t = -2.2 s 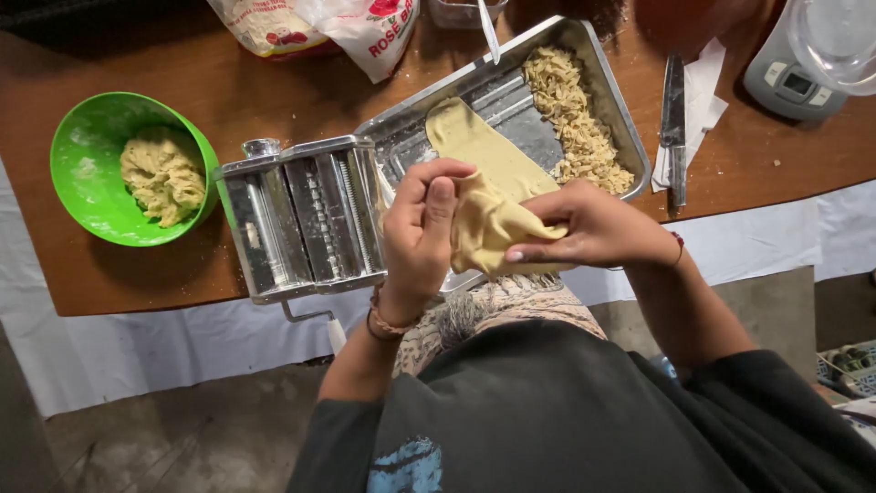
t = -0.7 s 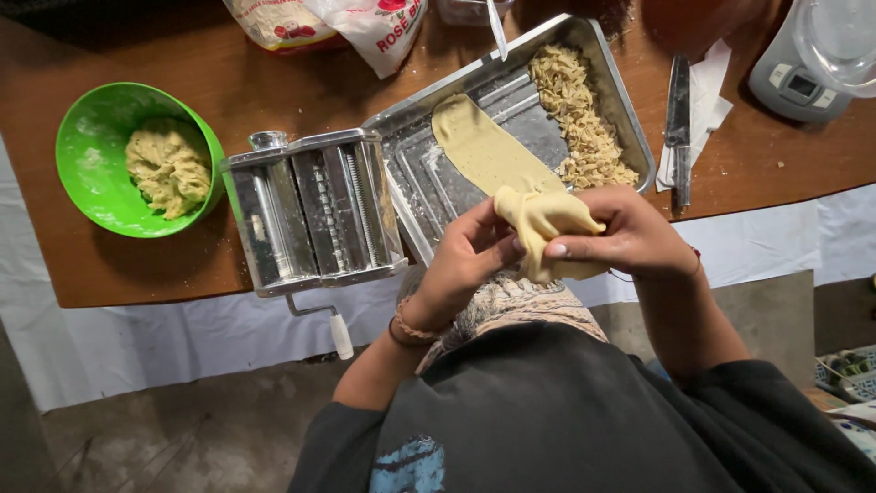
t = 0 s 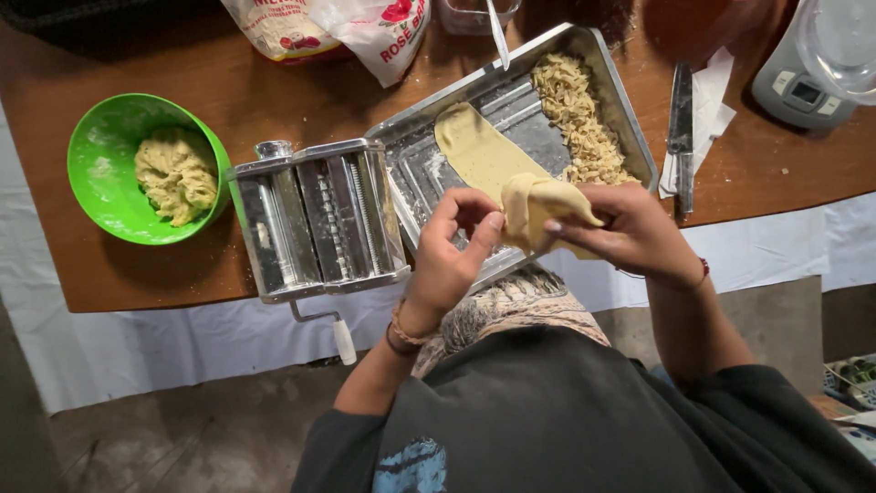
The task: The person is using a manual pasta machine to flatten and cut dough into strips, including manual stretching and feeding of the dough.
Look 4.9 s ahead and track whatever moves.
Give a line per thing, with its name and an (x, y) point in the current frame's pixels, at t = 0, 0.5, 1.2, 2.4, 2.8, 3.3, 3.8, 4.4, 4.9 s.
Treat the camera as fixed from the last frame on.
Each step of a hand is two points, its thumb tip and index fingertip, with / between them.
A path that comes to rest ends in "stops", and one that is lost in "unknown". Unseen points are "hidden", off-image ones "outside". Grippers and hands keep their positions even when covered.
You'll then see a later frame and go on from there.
thin crumpled dough sheet: (545, 214) (547, 214) (505, 212) (504, 213) (498, 216) (514, 215) (499, 185) (520, 222) (491, 206)
left hand: (501, 217)/(496, 207) (504, 206)/(511, 197) (477, 171)/(482, 166) (465, 213)/(458, 182) (464, 207)/(457, 168) (497, 205)/(475, 157) (465, 178)/(463, 142) (504, 204)/(517, 198) (474, 200)/(460, 175)
right hand: (552, 228)/(558, 233) (555, 226)/(563, 238) (545, 219)/(530, 214) (575, 213)/(567, 210) (562, 206)/(549, 208) (567, 195)/(549, 200) (527, 217)/(537, 195) (530, 208)/(527, 196) (513, 202)/(517, 198)

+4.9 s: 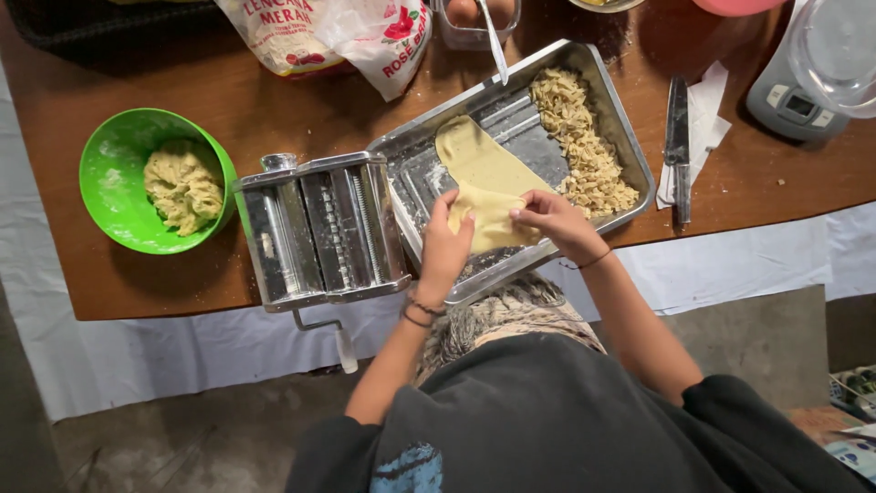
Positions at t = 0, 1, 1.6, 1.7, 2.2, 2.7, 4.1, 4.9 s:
thin crumpled dough sheet: (490, 219) (463, 218) (461, 217) (460, 219) (463, 220) (459, 213) (461, 223) (463, 221)
left hand: (473, 214)/(460, 190) (470, 235)/(471, 240) (454, 230)/(448, 228) (453, 227)/(447, 225) (447, 220)/(444, 217) (435, 216)/(435, 217) (439, 223)/(443, 225) (480, 246)/(445, 219)
right hand: (511, 216)/(515, 212) (476, 230)/(486, 227) (481, 220)/(487, 211) (483, 220)/(487, 211) (493, 214)/(494, 204) (488, 217)/(488, 211) (485, 218)/(485, 217) (494, 209)/(497, 206)

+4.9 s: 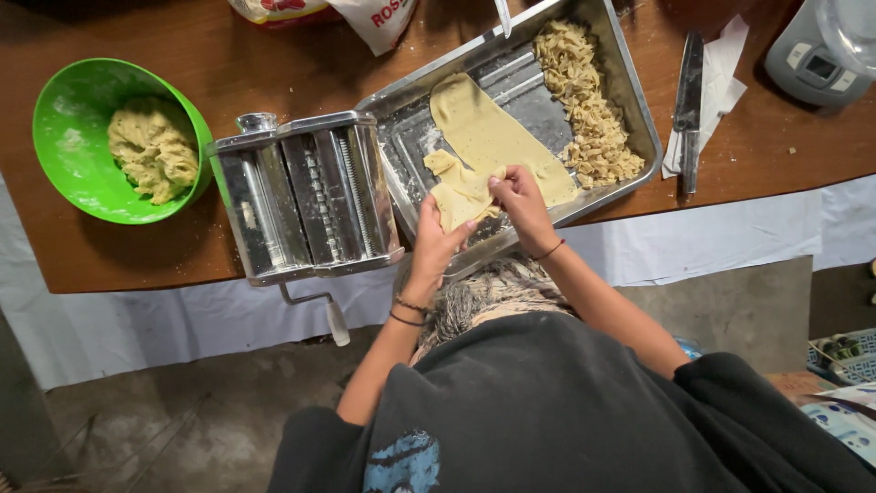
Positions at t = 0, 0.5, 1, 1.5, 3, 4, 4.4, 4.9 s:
thin crumpled dough sheet: (460, 192) (463, 197) (474, 190) (489, 216) (456, 168) (451, 156) (449, 146) (449, 137)
left hand: (478, 219)/(440, 189) (463, 205)/(433, 178) (483, 219)/(431, 175) (482, 229)/(433, 191) (480, 231)/(428, 187) (476, 179)/(471, 157) (473, 169)/(469, 148) (469, 157)/(463, 139)
right hand: (493, 179)/(495, 175) (488, 189)/(490, 172) (502, 206)/(508, 154) (534, 212)/(530, 160) (499, 229)/(490, 189) (477, 126)/(474, 121) (472, 122)/(478, 115) (474, 123)/(479, 113)

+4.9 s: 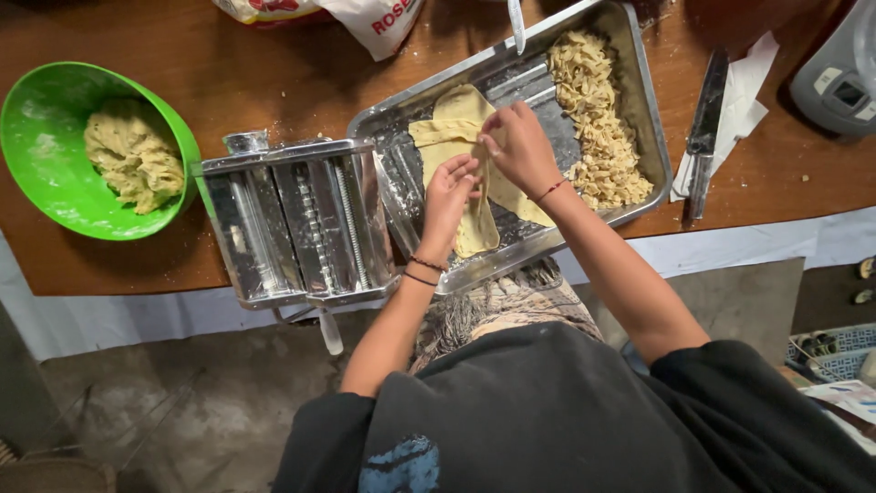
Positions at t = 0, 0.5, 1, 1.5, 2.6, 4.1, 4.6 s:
thin crumpled dough sheet: (452, 153) (450, 151) (451, 147) (463, 151) (471, 203) (464, 220) (468, 226)
left hand: (472, 178)/(466, 156) (471, 173)/(466, 151) (468, 152)/(468, 142) (471, 147)/(466, 147) (469, 168)/(462, 166) (481, 230)/(465, 216) (461, 220)/(459, 217)
right hand: (479, 140)/(485, 130) (478, 137)/(485, 132) (482, 159)/(485, 152) (492, 145)/(487, 137) (465, 170)/(465, 163) (477, 211)/(475, 200) (478, 214)/(476, 203)

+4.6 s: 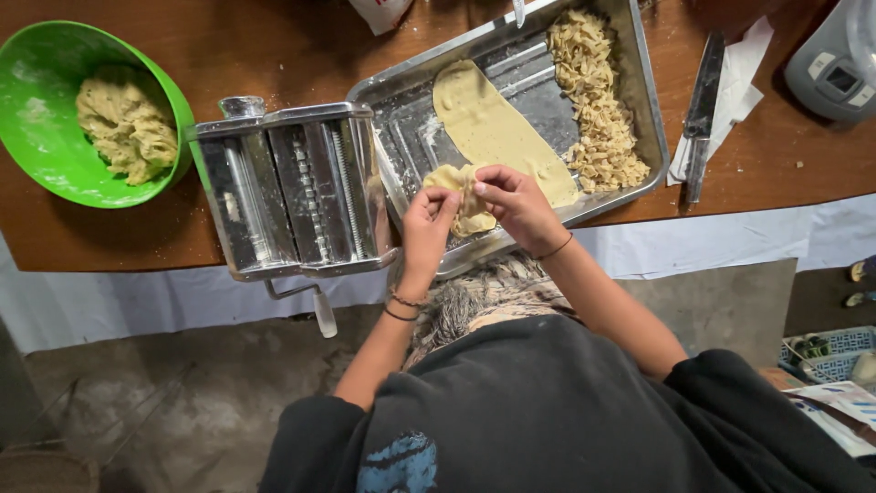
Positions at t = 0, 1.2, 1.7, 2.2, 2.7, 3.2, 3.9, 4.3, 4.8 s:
thin crumpled dough sheet: (463, 199) (463, 213) (464, 201) (463, 204) (462, 206) (461, 210) (473, 217) (454, 228) (445, 230)
left hand: (456, 192)/(454, 190) (456, 191)/(455, 192) (454, 189)/(448, 185) (454, 186)/(452, 186) (450, 190)/(455, 194) (453, 190)/(453, 201) (477, 196)/(471, 199) (433, 179)/(437, 186) (423, 184)/(426, 188)
right hand: (473, 186)/(471, 176) (475, 203)/(471, 189) (483, 182)/(476, 203) (476, 192)/(469, 195) (478, 191)/(469, 191) (472, 200)/(467, 200) (514, 176)/(477, 172) (471, 249)/(457, 228) (474, 239)/(466, 230)

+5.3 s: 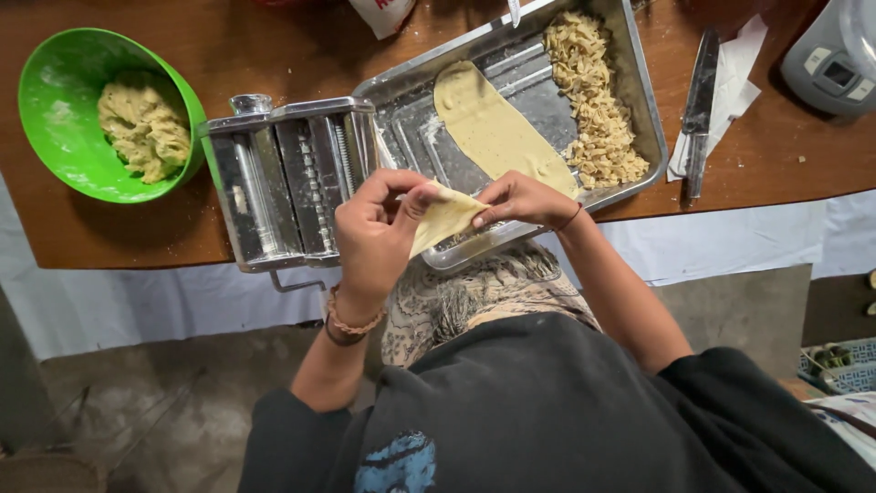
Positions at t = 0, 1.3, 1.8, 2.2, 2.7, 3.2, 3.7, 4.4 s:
thin crumpled dough sheet: (446, 215) (439, 197) (437, 188) (506, 232) (513, 194) (498, 178) (498, 149) (493, 161)
left hand: (432, 182)/(430, 184) (417, 155)/(428, 131) (414, 112)/(431, 99) (470, 108)/(479, 122) (448, 174)/(496, 199) (469, 198)/(465, 180) (465, 187)/(458, 168) (439, 165)/(447, 150)
right hand: (473, 227)/(467, 220) (471, 225)/(480, 203) (493, 270)/(481, 252) (535, 280)/(511, 242) (546, 206)/(524, 175) (545, 183)/(541, 172) (537, 179)/(556, 158) (535, 168)/(543, 137)

